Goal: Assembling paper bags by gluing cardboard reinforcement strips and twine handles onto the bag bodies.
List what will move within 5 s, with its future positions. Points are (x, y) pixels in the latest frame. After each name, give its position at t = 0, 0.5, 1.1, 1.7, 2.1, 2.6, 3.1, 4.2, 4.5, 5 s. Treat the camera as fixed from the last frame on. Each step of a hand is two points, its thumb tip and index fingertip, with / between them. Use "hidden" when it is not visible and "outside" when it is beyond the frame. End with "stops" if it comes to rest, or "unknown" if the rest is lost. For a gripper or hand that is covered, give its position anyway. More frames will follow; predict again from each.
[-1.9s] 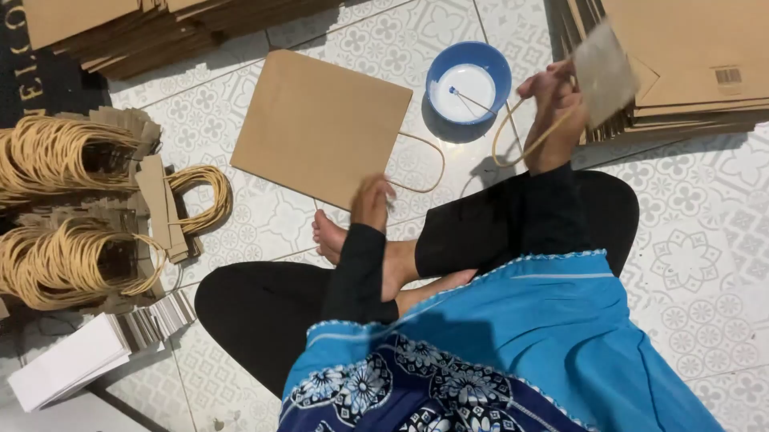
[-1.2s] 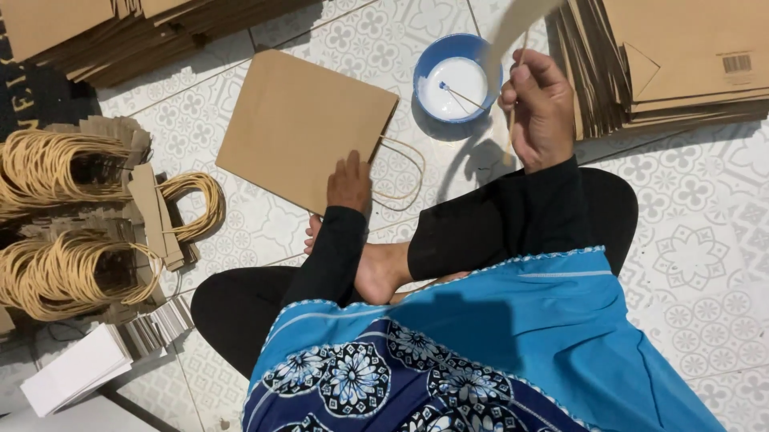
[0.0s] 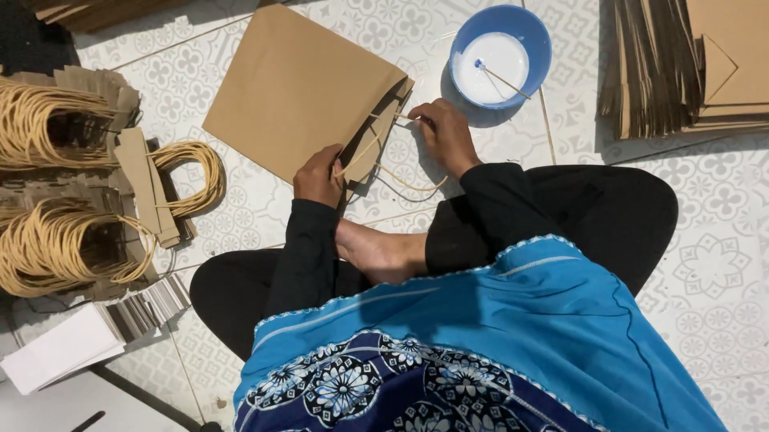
twine handle with cardboard strip: (387, 150) (383, 154) (390, 163) stops
left hand: (337, 160)/(340, 147) (338, 161)/(341, 147) (354, 175)/(353, 152) (351, 172)/(352, 153) (355, 175)/(353, 154) stops
right hand: (418, 122)/(410, 116) (411, 128)/(404, 124) (405, 137)/(400, 136) (405, 138)/(401, 136) (405, 138)/(401, 138) (405, 137)/(401, 139) (406, 138)/(401, 140) stops

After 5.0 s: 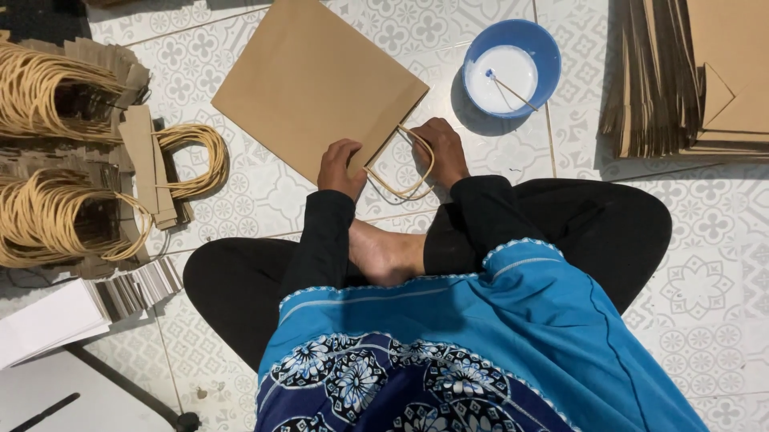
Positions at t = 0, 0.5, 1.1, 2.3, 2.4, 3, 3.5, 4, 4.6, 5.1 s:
twine handle with cardboard strip: (399, 162) (399, 163) (397, 163) (402, 164) (406, 164) (388, 145) stops
left hand: (362, 172)/(359, 148) (362, 172)/(360, 147) (362, 171)/(361, 146) (369, 164)/(363, 144) (381, 139)/(379, 118) (400, 133)/(407, 106) (390, 134)/(403, 99) (350, 144)/(341, 116) (349, 138)/(336, 108) (306, 140)/(288, 115)
right hand: (417, 141)/(412, 144) (414, 139)/(410, 142) (410, 141)/(411, 145) (417, 137)/(410, 130) (419, 137)/(412, 130) (385, 102)/(392, 77) (375, 105)/(384, 74) (348, 135)/(344, 101) (344, 126)/(338, 94) (320, 164)/(312, 136)

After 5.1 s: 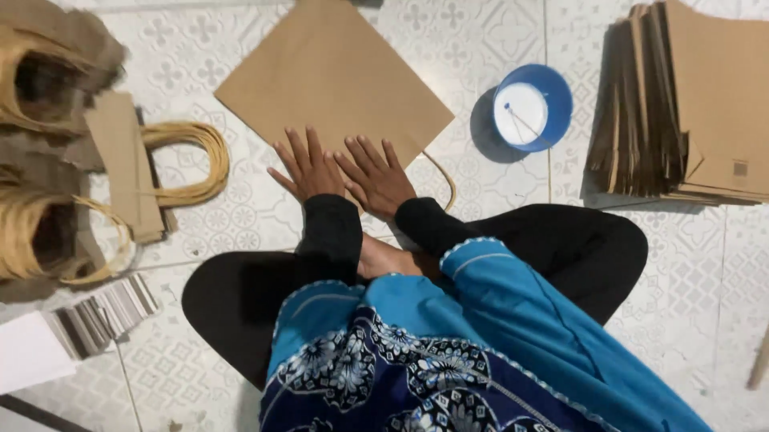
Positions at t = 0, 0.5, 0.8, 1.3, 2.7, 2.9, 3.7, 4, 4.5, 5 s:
brown paper bag: (333, 102) (333, 102) (333, 102) (333, 102) (333, 102) (333, 102) outside outside outside outside
left hand: (327, 156)/(309, 129) (328, 154)/(307, 127) (380, 152)/(367, 121) (398, 152)/(388, 118) (402, 152)/(393, 120) (401, 151)/(392, 119) outside outside outside (701, 63)/(686, 28)
right hand: (347, 186)/(337, 155) (346, 184)/(333, 154) (391, 123)/(394, 94) (398, 123)/(400, 90) (398, 125)/(402, 89) (412, 115)/(430, 78) unknown

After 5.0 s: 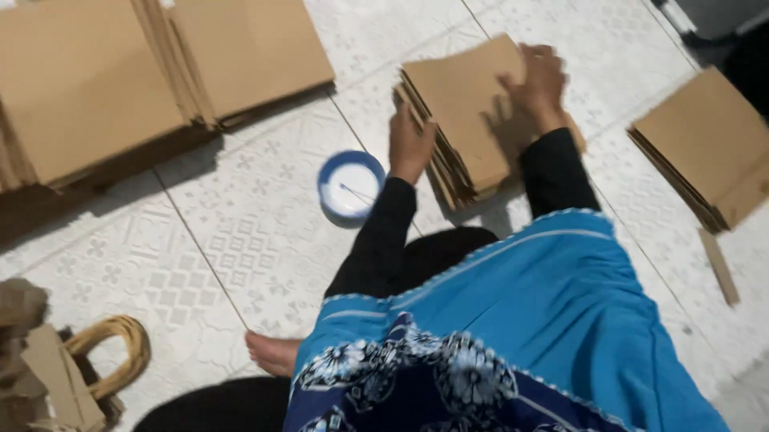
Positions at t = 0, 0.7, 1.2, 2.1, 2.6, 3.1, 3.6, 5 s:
brown paper bag with barcode: (487, 108) (501, 129) (317, 201) (217, 278) stops
twine handle with cardboard strip: hidden hidden hidden hidden (51, 379) (26, 391) (239, 321) (221, 327)
twine handle with cardboard strip: hidden hidden hidden hidden hidden (24, 400) (236, 314) (268, 287)
thin glue brush with blue tip: (359, 196) (359, 196) (359, 196) (359, 196) (359, 196) (359, 196) (359, 196) (346, 204)
left hand: (427, 119)/(407, 101) (498, 189)/(486, 159) (166, 268)/(152, 241) (159, 341)/(159, 337) (77, 398)/(46, 406) (49, 418)/(5, 429) (200, 337)/(165, 320) (247, 309)/(247, 305)
right hand: (497, 77)/(515, 46) (560, 149)/(579, 139) (414, 218)/(423, 211) (193, 359)/(194, 351) (61, 360)/(55, 358) (36, 372)/(29, 368) (250, 302)/(251, 297) (359, 211)/(356, 212)

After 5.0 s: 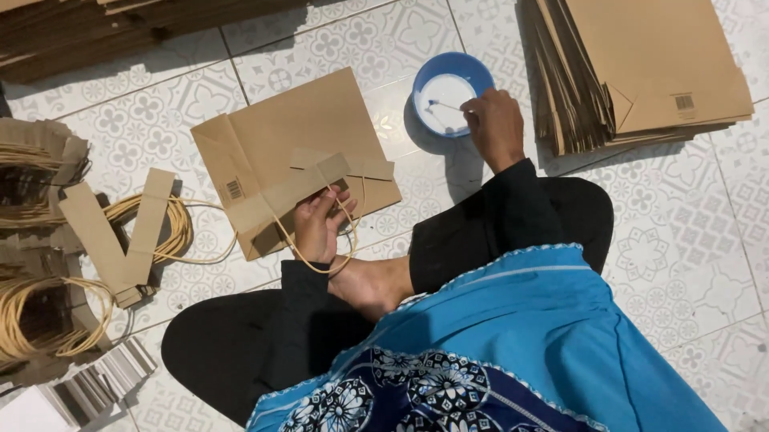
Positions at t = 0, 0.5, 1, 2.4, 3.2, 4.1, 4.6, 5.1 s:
twine handle with cardboard strip: (303, 206) (292, 203) (301, 215) (296, 217) stops
thin glue brush with blue tip: (452, 107) (456, 120) (320, 217) (312, 219) (339, 197) (353, 177) (354, 178) (308, 237)
left hand: (333, 193)/(331, 189) (332, 191)/(326, 184) (334, 188)/(340, 179) (331, 190)/(326, 172) (338, 191)/(327, 171) (335, 192)/(322, 171) stops
right hand: (471, 116)/(466, 116) (471, 131)/(466, 126) (346, 227)/(340, 219) (345, 230)/(337, 222) (363, 210)/(356, 202) (374, 191)/(369, 183) (373, 190)/(368, 184) (339, 247)/(329, 241)

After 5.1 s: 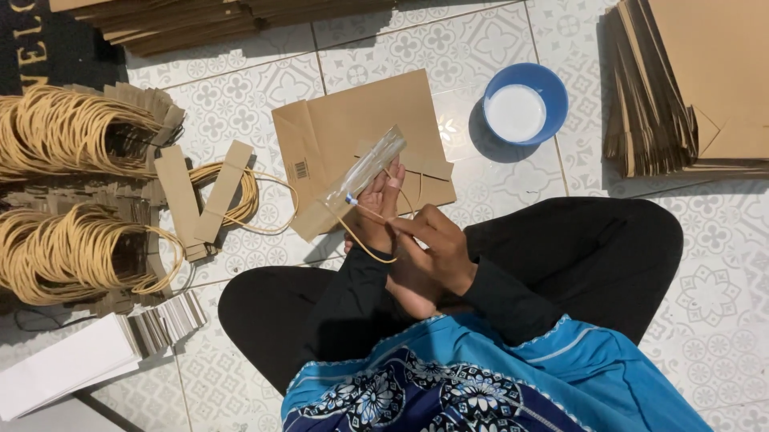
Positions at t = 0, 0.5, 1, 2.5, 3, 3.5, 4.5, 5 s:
thin glue brush with blue tip: (373, 212) (419, 165) (421, 156) (409, 169) (381, 188) (352, 203) (336, 230) (395, 172)
left hand: (398, 177)/(385, 156) (402, 180)/(391, 158) (405, 181)/(394, 159) (401, 178)/(392, 156) (393, 174)/(376, 147) (389, 173)/(369, 148) (384, 171)/(363, 145) (381, 172)/(360, 144)
right hand: (398, 227)/(392, 219) (433, 189)/(428, 183) (439, 171)/(436, 162) (426, 189)/(423, 184) (398, 208)/(392, 199) (374, 221)/(369, 211) (360, 244)/(351, 233) (412, 189)/(406, 181)

